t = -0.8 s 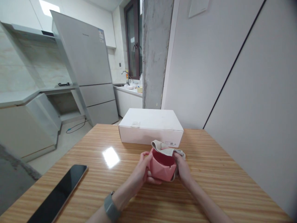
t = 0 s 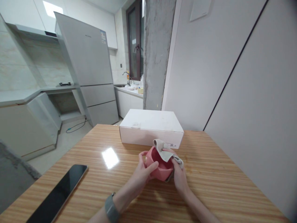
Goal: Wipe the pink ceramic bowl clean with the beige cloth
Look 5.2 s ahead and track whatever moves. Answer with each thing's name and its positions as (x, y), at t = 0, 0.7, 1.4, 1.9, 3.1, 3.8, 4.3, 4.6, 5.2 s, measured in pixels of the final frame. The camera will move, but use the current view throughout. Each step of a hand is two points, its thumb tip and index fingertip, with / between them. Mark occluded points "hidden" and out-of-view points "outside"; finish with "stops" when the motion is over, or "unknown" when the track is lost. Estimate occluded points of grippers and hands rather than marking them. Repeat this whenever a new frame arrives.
pink ceramic bowl: (159, 165) (160, 167) (161, 170) (164, 168) (163, 179) (163, 177) (159, 165) (161, 173) (160, 171)
left hand: (158, 162)/(149, 151) (153, 158)/(152, 156) (152, 156)/(154, 160) (150, 153)/(157, 162) (153, 158)/(163, 164) (153, 157)/(163, 166) (155, 159)/(159, 155) (150, 154)/(160, 160) (151, 154)/(157, 158)

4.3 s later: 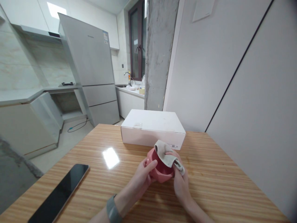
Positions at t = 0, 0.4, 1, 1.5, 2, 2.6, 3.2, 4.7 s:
pink ceramic bowl: (161, 167) (162, 174) (161, 172) (161, 172) (160, 166) (165, 176) (164, 174) (161, 165)
left hand: (157, 160)/(160, 156) (152, 155)/(162, 161) (153, 155)/(159, 159) (148, 151)/(156, 165) (154, 157)/(159, 160) (153, 156)/(161, 166) unknown

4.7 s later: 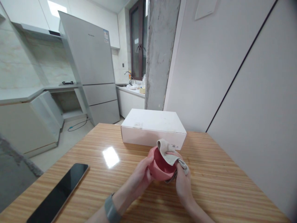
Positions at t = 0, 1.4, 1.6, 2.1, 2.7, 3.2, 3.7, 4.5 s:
pink ceramic bowl: (162, 165) (162, 167) (164, 171) (161, 168) (156, 161) (159, 164) (162, 159) (155, 162)
beige cloth: (171, 156) (171, 158) (172, 157) (169, 157) (174, 156) (173, 151) (176, 152) (167, 159)
left hand: (152, 155)/(161, 152) (157, 162)/(162, 159) (155, 158)/(164, 161) (155, 159)/(158, 160) (159, 166)/(151, 151) (156, 160)/(161, 155) (150, 154)/(156, 155) (154, 158)/(153, 153)
right hand: (173, 158)/(168, 153) (175, 160)/(169, 156) (176, 159)/(170, 158) (172, 160)/(167, 158) (174, 155)/(173, 148) (175, 156)/(167, 152) (178, 154)/(172, 151) (170, 165)/(166, 152)

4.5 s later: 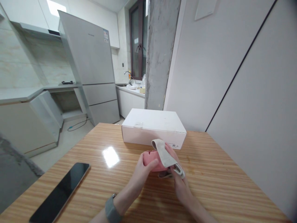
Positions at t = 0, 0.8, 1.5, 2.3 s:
pink ceramic bowl: (155, 161) (160, 161) (164, 164) (168, 158)
beige cloth: (167, 158) (175, 151) (178, 155) (182, 153)
left hand: (155, 157)/(153, 152) (161, 163)/(150, 151) (159, 162)/(160, 154) (156, 156)/(156, 149)
right hand: (171, 164)/(166, 151) (176, 155)/(172, 152) (178, 154)/(174, 145) (183, 152)/(176, 145)

